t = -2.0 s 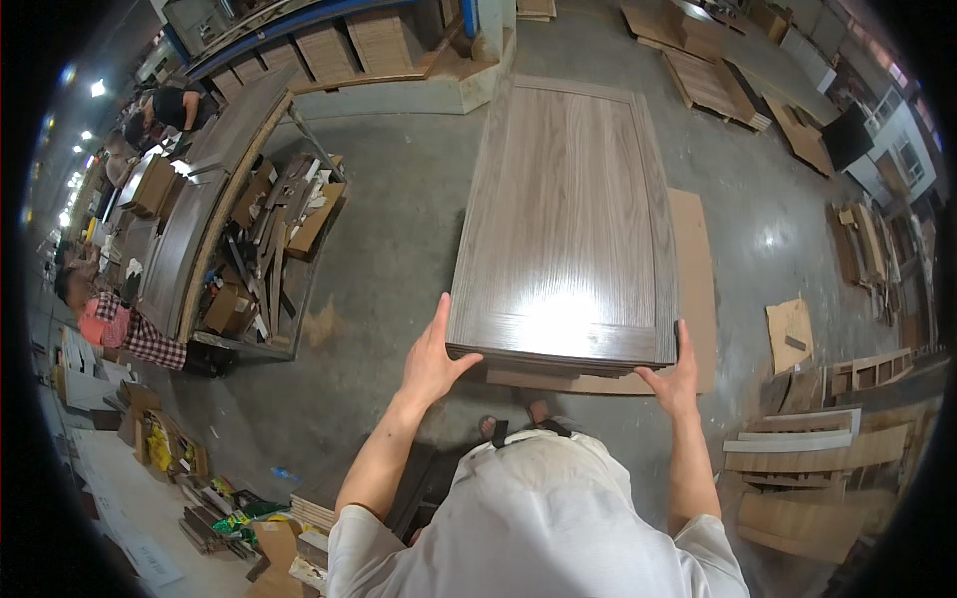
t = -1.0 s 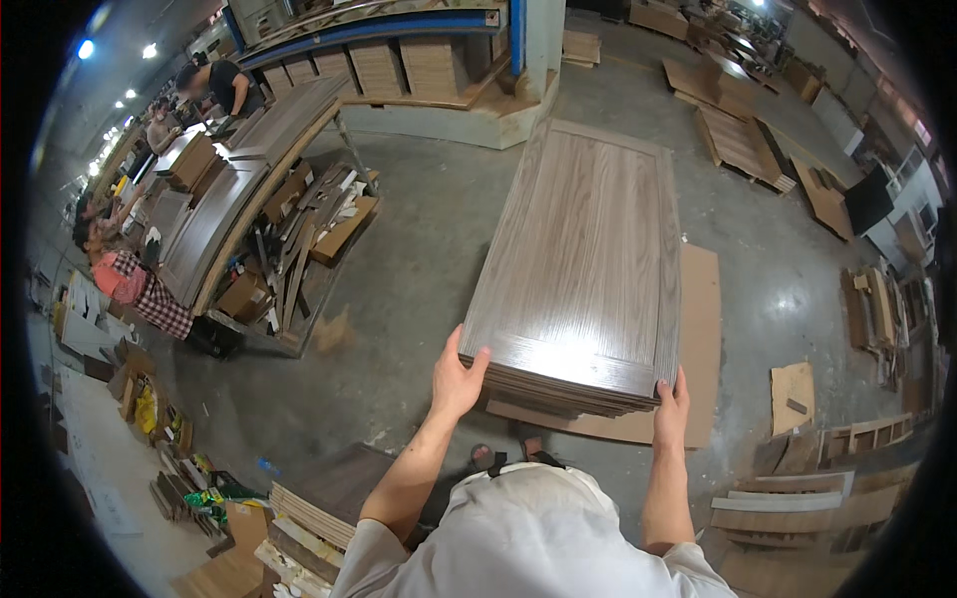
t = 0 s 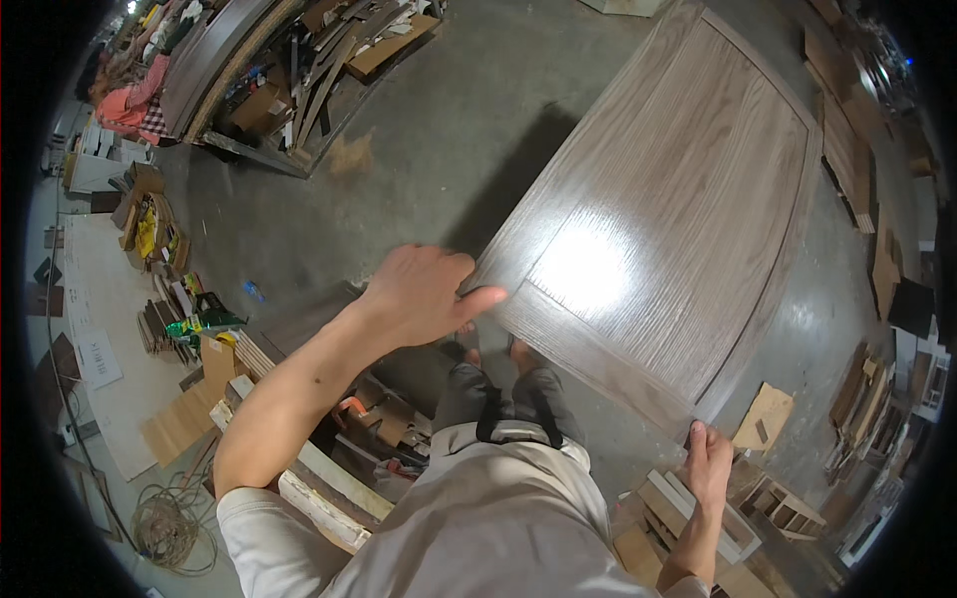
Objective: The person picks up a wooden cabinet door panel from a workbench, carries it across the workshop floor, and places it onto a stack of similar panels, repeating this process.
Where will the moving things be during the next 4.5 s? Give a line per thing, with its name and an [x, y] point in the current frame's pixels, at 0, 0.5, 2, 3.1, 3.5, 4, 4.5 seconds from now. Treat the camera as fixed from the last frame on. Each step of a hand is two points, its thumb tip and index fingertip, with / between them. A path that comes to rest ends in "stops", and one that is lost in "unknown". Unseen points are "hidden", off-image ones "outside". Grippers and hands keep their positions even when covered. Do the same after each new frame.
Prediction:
grey wood-grain cabinet door panel: [307, 326] [307, 326] [303, 344] [165, 386] [203, 486] [347, 562] [339, 561]
left hand: [500, 295]/[448, 287] [486, 318]/[454, 309] [329, 505]/[317, 508] [314, 499]/[308, 500] outside/[315, 576] outside [426, 594]/[434, 595]
right hand: [698, 422]/[694, 451] [718, 403]/[734, 422] [301, 353]/[306, 340] [229, 412]/[224, 382] [199, 451]/[186, 399] [278, 495]/[270, 488] [282, 507]/[270, 504]

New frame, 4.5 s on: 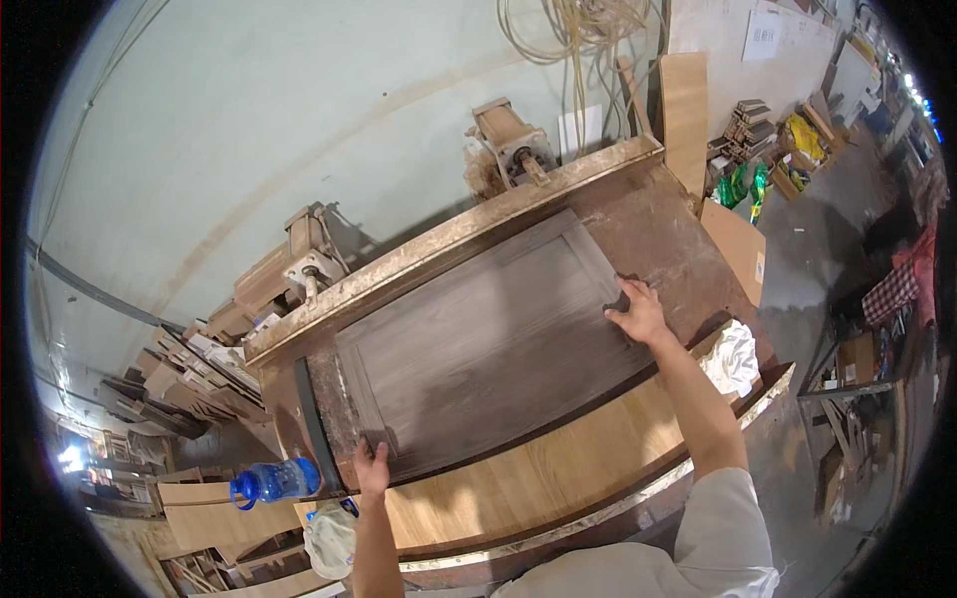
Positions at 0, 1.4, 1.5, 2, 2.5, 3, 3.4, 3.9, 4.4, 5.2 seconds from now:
grey wood-grain cabinet door panel: [486, 347] [483, 347] [483, 347] [484, 350] [478, 351] [481, 358] [483, 359] [484, 350] [491, 347] [565, 444]
left hand: [383, 443]/[369, 431] [379, 402]/[362, 394] [378, 401]/[361, 394] [382, 403]/[365, 395] [377, 402]/[361, 395] [384, 402]/[366, 394] [384, 402]/[365, 394] [380, 402]/[362, 394] [377, 399]/[356, 389] [362, 480]/[379, 472]
right hand: [612, 312]/[618, 282] [605, 290]/[614, 273] [604, 289]/[614, 272] [607, 290]/[615, 272] [604, 289]/[612, 271] [613, 286]/[620, 267] [613, 286]/[621, 268] [606, 289]/[614, 271] [604, 285]/[623, 264] [746, 383]/[716, 357]

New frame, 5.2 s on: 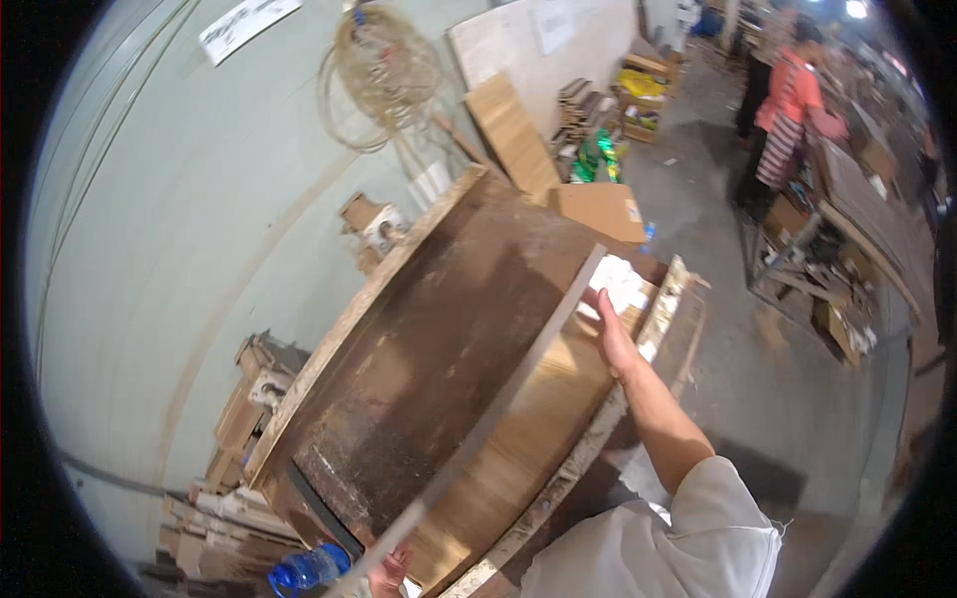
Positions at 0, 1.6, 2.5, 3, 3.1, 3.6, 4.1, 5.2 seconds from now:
grey wood-grain cabinet door panel: hidden [656, 345] [656, 345] [656, 345] [656, 345] [673, 359] [732, 373] [625, 320]
left hand: [377, 541]/[390, 531] [845, 521]/[853, 483] [739, 518]/[734, 513] [561, 428]/[535, 410] [562, 432]/[540, 413] [568, 444]/[547, 423] [577, 434]/[553, 415] [414, 533]/[427, 504]

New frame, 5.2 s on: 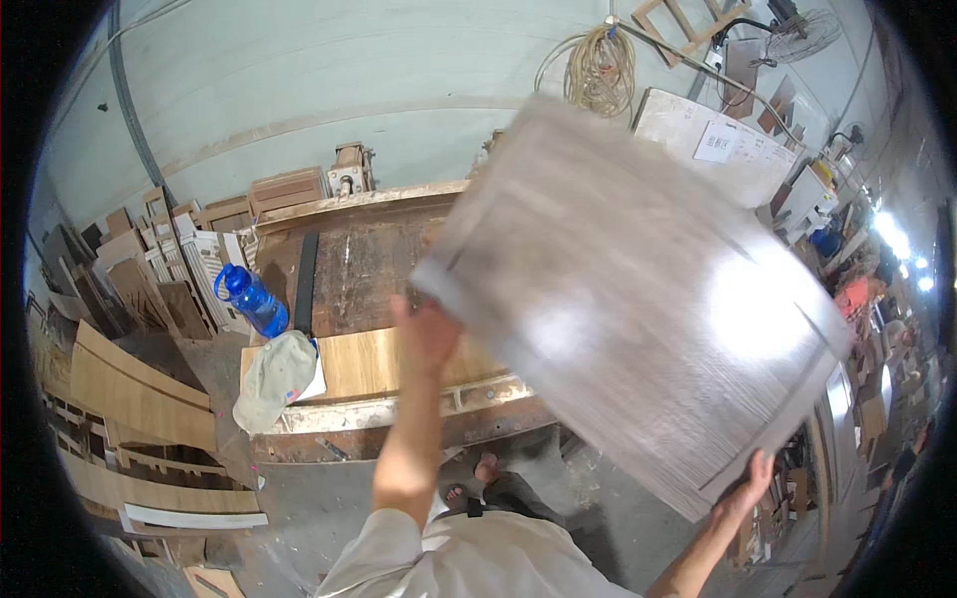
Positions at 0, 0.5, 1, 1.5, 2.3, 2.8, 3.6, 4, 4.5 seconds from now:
grey wood-grain cabinet door panel: [636, 299] [458, 345] [437, 280] [445, 292] [438, 291] [443, 290] [451, 298] [454, 300] [443, 295]
left hand: [407, 312]/[438, 300] [308, 356]/[310, 363] [335, 308]/[323, 315] [355, 324]/[338, 304] [352, 289]/[336, 280] stops
right hand: [754, 445]/[758, 433] [582, 321]/[586, 310] [537, 255]/[545, 246] [549, 276]/[553, 260] [539, 251]/[548, 244] stops

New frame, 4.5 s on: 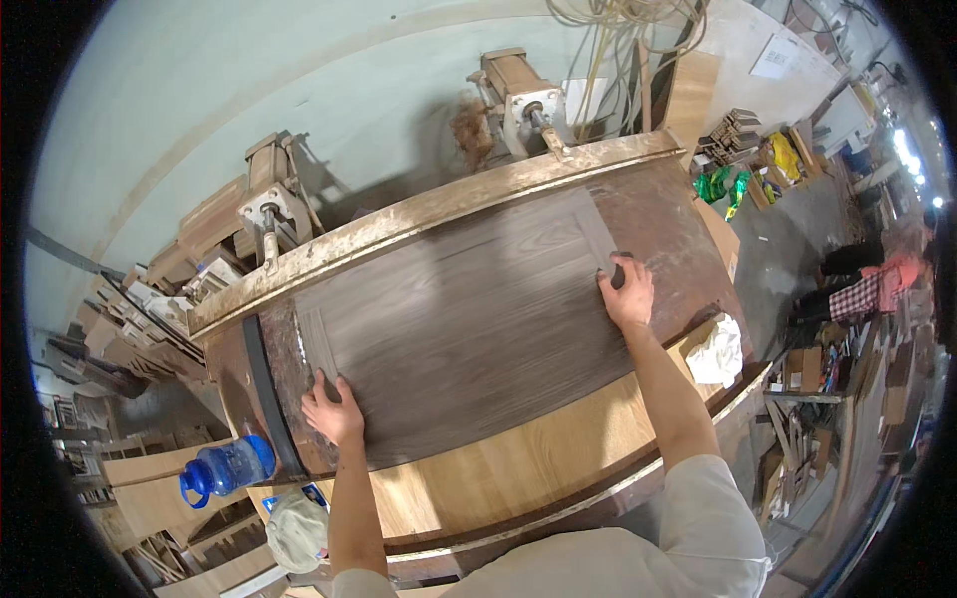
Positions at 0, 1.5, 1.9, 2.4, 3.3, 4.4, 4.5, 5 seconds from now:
grey wood-grain cabinet door panel: [464, 326] [464, 310] [533, 441] [624, 524] outside outside outside outside
left hand: [341, 380]/[319, 372] [271, 397]/[278, 389] [325, 471]/[338, 464] [417, 474]/[430, 455] outside outside outside outside/[632, 589]
right hand: [604, 274]/[618, 257] [643, 269]/[651, 259] [730, 396]/[709, 371] [735, 597]/[734, 565] outside outside outside unknown

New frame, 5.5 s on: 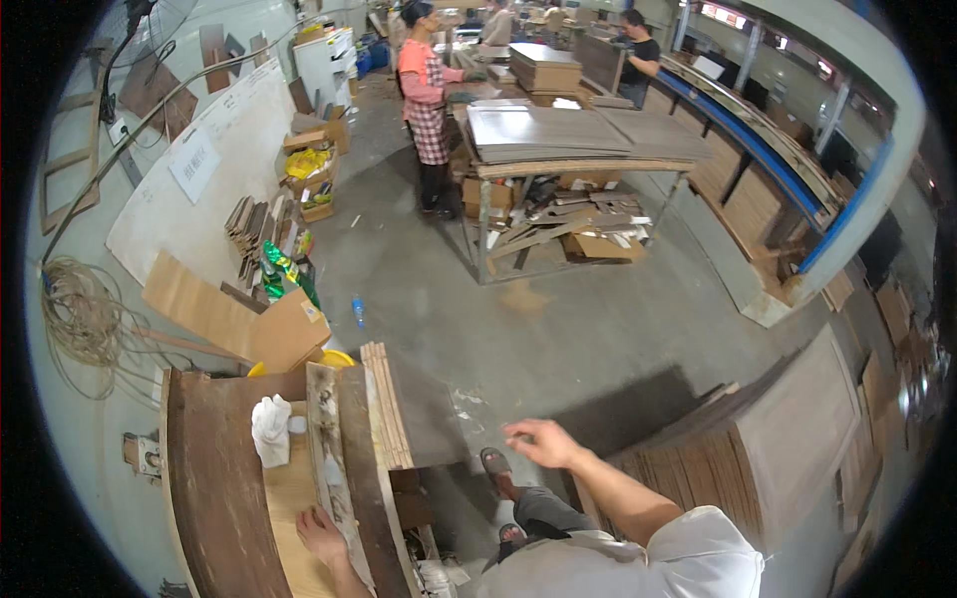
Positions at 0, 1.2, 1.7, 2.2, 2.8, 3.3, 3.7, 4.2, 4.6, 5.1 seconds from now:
grey wood-grain cabinet door panel: [419, 411] [466, 382] [462, 336] [234, 399] [298, 586] [244, 553] stops
left hand: [319, 509]/[305, 506] [341, 493]/[319, 490] [346, 500]/[329, 499] [275, 590]/[280, 563] outside outside outside outside stops
right hand: [513, 438]/[510, 427] [477, 386]/[486, 383] [544, 364]/[549, 343] [550, 373]/[539, 323] [296, 465]/[283, 454] [235, 461]/[232, 445] [256, 463]/[242, 447] [232, 461]/[223, 444] stops

